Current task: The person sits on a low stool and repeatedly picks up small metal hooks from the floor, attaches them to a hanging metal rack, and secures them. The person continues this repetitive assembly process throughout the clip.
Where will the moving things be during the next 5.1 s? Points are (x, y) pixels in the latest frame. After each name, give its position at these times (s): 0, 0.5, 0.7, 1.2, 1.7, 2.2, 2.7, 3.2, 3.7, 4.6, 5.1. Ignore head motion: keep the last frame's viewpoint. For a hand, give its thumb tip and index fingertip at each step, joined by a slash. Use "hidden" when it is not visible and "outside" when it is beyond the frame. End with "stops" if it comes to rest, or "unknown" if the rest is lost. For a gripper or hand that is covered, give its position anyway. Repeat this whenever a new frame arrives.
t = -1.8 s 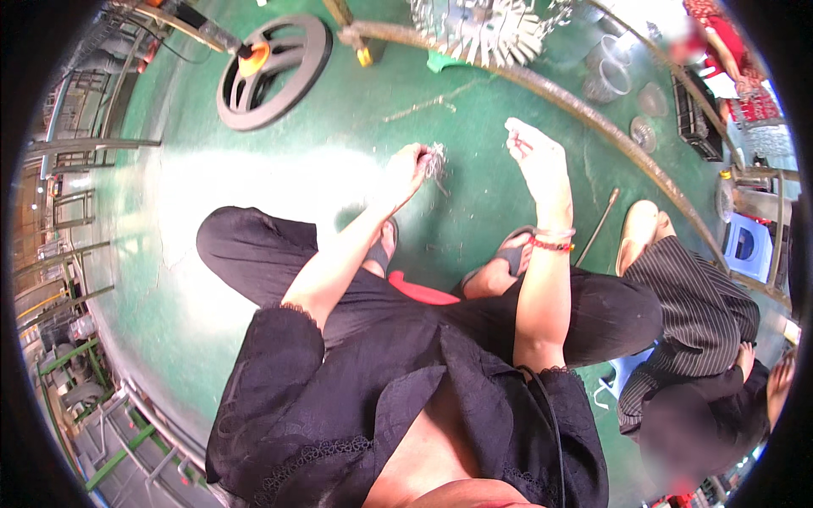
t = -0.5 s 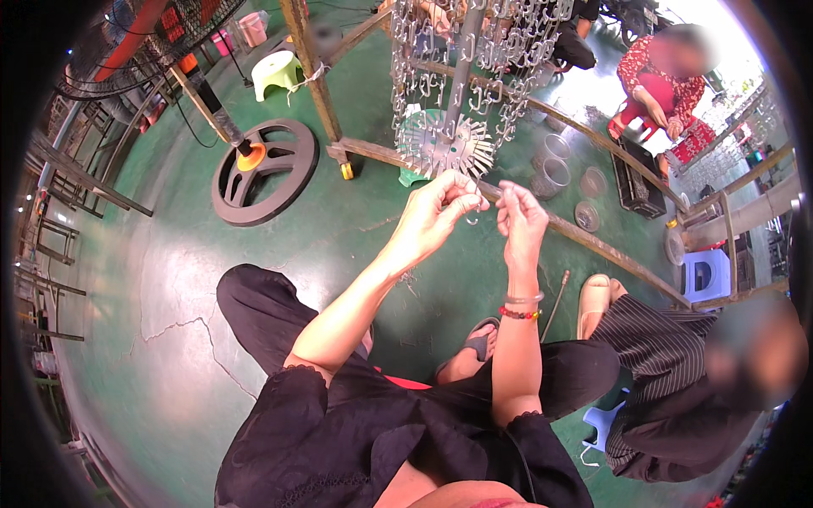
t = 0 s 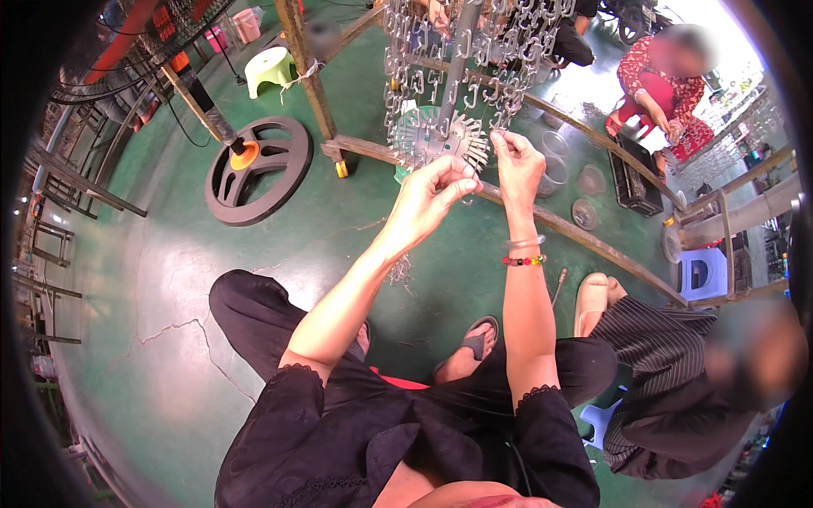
small flat metal hook: (469, 198) (486, 186) (490, 193) (483, 199) (493, 186) (490, 190) (492, 192) (497, 185) (501, 177) hidden hidden
left hand: (475, 182)/(472, 178) (494, 166)/(494, 165) (497, 174)/(497, 174) (494, 181)/(491, 179) (493, 176)/(492, 173) (494, 176)/(493, 175) (486, 193)/(491, 185) (487, 184)/(495, 183) (465, 221)/(471, 223) (380, 267)/(380, 260) (401, 292)/(400, 286)
right hand: (500, 137)/(500, 132) (515, 159)/(504, 156) (513, 160)/(500, 157) (509, 167)/(495, 160) (504, 191)/(504, 169) (496, 198)/(491, 189) (491, 196)/(495, 190) (494, 190)/(498, 184) (499, 178)/(504, 178) (492, 164)/(494, 165) (487, 167)/(491, 166)

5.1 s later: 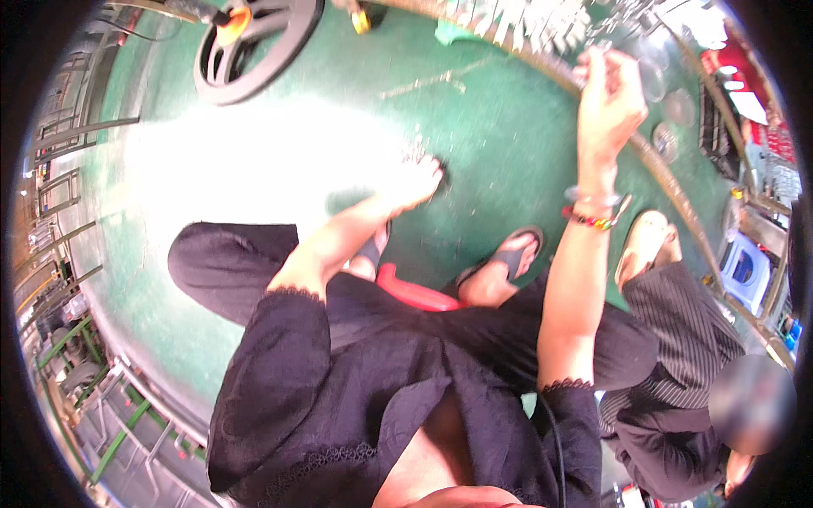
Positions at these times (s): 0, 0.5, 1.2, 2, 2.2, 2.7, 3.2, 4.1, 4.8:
hanging metal rack with spoked disc: (521, 15) (521, 15) (521, 15) outside outside hidden hidden hidden hidden
small flat metal hook: hidden (589, 51) (573, 87) (574, 40) (575, 42) hidden hidden hidden hidden
thin wire hook: hidden (538, 79) (560, 91) (546, 45) (549, 47) hidden hidden hidden hidden
left hand: (433, 177)/(432, 168) (531, 92)/(534, 90) (557, 96)/(558, 93) (529, 40)/(534, 39) (533, 41)/(537, 39) (554, 83)/(559, 87) (483, 146)/(493, 149) (404, 185)/(397, 181) (407, 148)/(408, 147)
right hand: (590, 52)/(595, 52) (591, 56)/(593, 57) (580, 88)/(581, 84) (573, 38)/(580, 38) (572, 39)/(582, 40) (572, 69)/(576, 73) (587, 70)/(591, 74) (608, 49)/(618, 50) (587, 52)/(603, 47)

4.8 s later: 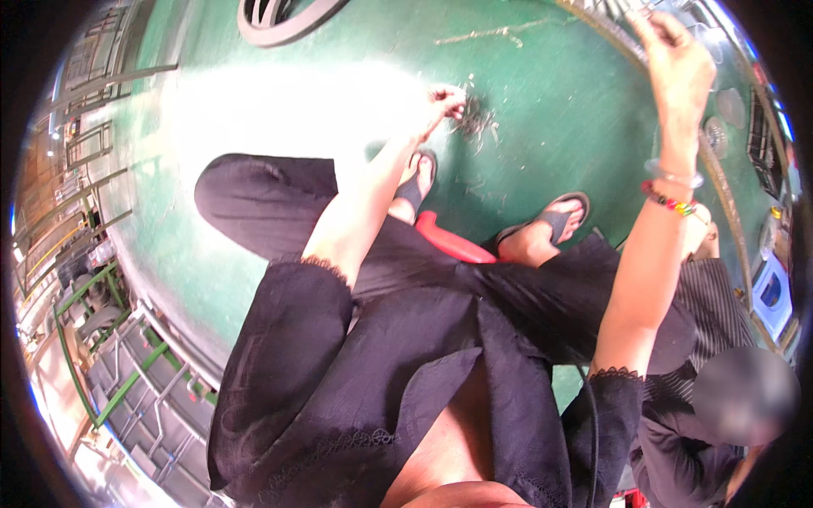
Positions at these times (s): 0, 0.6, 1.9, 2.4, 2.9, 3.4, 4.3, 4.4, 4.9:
small flat metal hook: hidden (619, 36) (618, 1) outside outside hidden hidden hidden hidden
thin wire hook: (466, 86) (609, 36) (600, 8) (598, 8) (595, 13) (595, 12) hidden hidden hidden
left hand: (462, 99)/(464, 99) (602, 42)/(604, 39) (583, 1)/outside outside/(584, 2) (572, 3)/(581, 7) (565, 1)/(575, 5) outside outside outside
right hand: (632, 18)/(647, 18) (621, 41)/(624, 38) outside/(622, 1) (611, 2)/(618, 4) (607, 1)/(613, 6) (609, 5)/outside (634, 24)/(641, 17) (627, 18)/(635, 11) outside

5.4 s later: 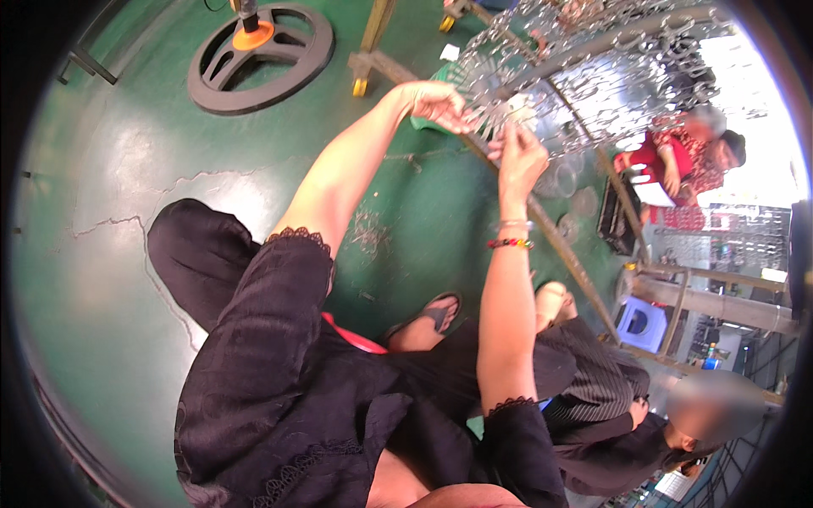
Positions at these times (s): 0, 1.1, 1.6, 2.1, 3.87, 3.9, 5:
hanging metal rack with spoked disc: (500, 97) hidden hidden hidden (515, 113) (515, 113) (515, 105)
thin wire hook: hidden hidden hidden (400, 207) (507, 201) (507, 200) (507, 151)
left hand: (462, 114)/(467, 118) (362, 212)/(363, 208) (353, 210)/(357, 203) (391, 213)/(392, 210) (497, 204)/(502, 202) (498, 202)/(503, 200) (492, 145)/(497, 149)
right hand: (512, 125)/(503, 132) (533, 135)/(530, 130) (533, 135)/(529, 130) (537, 148)/(533, 147) (516, 200)/(515, 196) (516, 197)/(515, 195) (518, 152)/(522, 150)

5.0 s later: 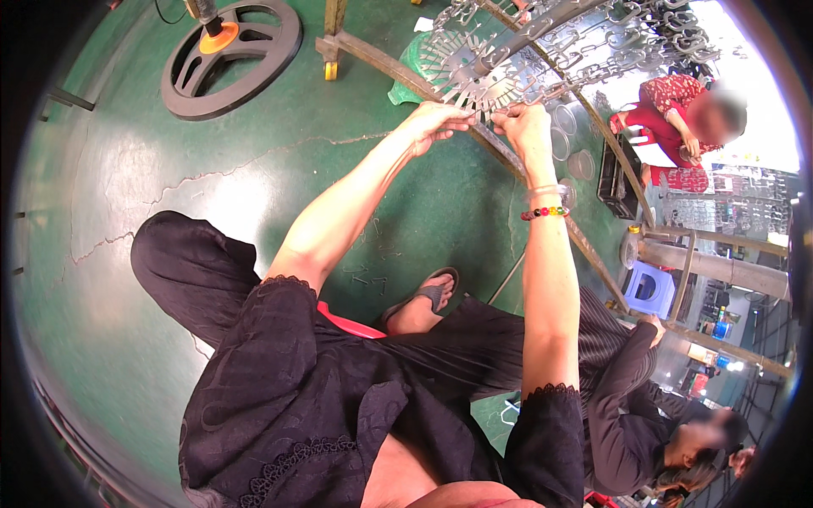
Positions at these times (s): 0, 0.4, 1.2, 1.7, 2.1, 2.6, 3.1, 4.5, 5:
small flat metal hook: hidden hidden hidden hidden hidden (501, 143) hidden (519, 199) (514, 215)
left hand: (465, 113)/(470, 116) (465, 114)/(469, 117) (448, 115)/(458, 92) (438, 119)/(453, 89) (434, 114)/(450, 90) (479, 157)/(472, 149) (497, 145)/(497, 136) (428, 230)/(426, 232) (352, 279)/(346, 276)
right hand: (493, 117)/(497, 114) (494, 112)/(498, 111) (512, 146)/(519, 132) (504, 110)/(508, 105) (503, 116)/(502, 116) (497, 146)/(502, 150) (504, 162)/(514, 148) (518, 210)/(525, 198) (517, 219)/(521, 206)

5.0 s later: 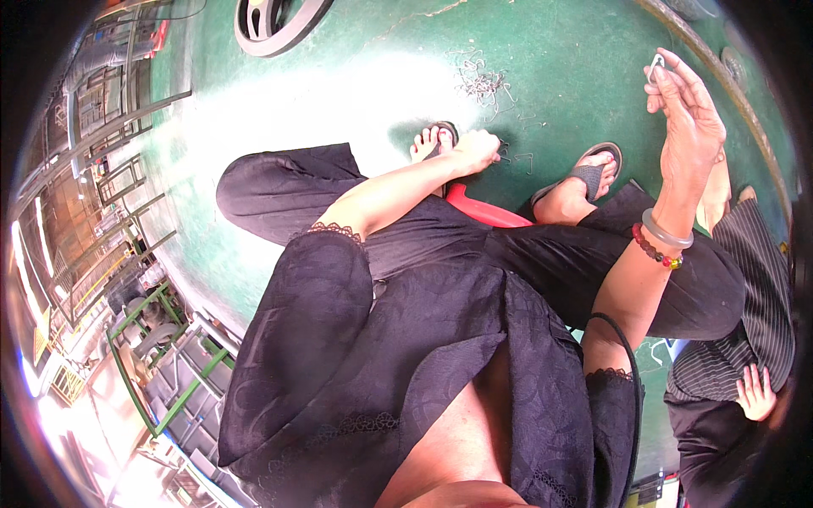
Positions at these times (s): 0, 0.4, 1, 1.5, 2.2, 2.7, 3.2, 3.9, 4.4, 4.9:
small flat metal hook: (656, 67) (649, 68) (644, 69) (640, 68) (598, 40) outside outside outside outside hidden
left hand: (493, 157)/(486, 154) (445, 75)/(441, 74) (451, 80)/(449, 78) (430, 78)/(428, 77) (445, 73)/(443, 65) outside outside outside outside outside
right hand: (660, 74)/(662, 54) (662, 77)/(659, 54) (655, 73)/(653, 54) (651, 71)/(649, 53) (614, 44)/(610, 29) outside outside unknown

